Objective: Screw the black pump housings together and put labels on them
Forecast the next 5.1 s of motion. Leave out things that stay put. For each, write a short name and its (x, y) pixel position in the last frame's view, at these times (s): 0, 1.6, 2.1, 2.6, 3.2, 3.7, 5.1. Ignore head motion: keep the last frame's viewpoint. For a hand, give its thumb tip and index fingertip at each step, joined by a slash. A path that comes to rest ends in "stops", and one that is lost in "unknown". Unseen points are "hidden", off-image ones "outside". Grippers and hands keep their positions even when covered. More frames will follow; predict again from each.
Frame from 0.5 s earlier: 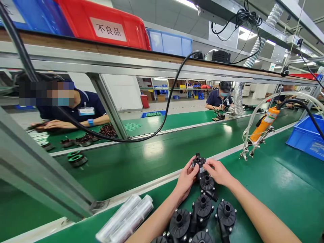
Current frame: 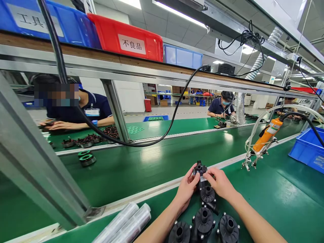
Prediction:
black pump housing: (200, 170) (262, 150) (262, 150) (262, 150) (262, 150) (262, 150) hidden
large bunch of black pump housings: (205, 219) (205, 219) (200, 227) (203, 196) (210, 161) (208, 153) (243, 151)
right hand: (204, 175)/(205, 180) (234, 232)/(222, 217) outside/(210, 228) (221, 209)/(217, 198) (218, 158)/(219, 157) (219, 154)/(221, 154) outside

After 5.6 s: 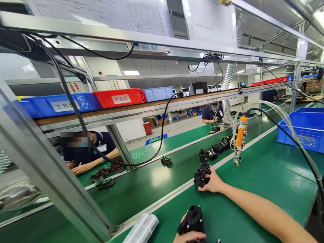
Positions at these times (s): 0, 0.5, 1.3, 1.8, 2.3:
small bunch of black pump housings: (202, 175) (197, 158) (213, 149) stops
small bunch of black pump housings: hidden (182, 167) (192, 159) stops
right hand: (199, 192)/(201, 176) (195, 167)/(199, 162) (204, 165)/(207, 162) (207, 160)/(210, 158) (223, 146)/(227, 146)

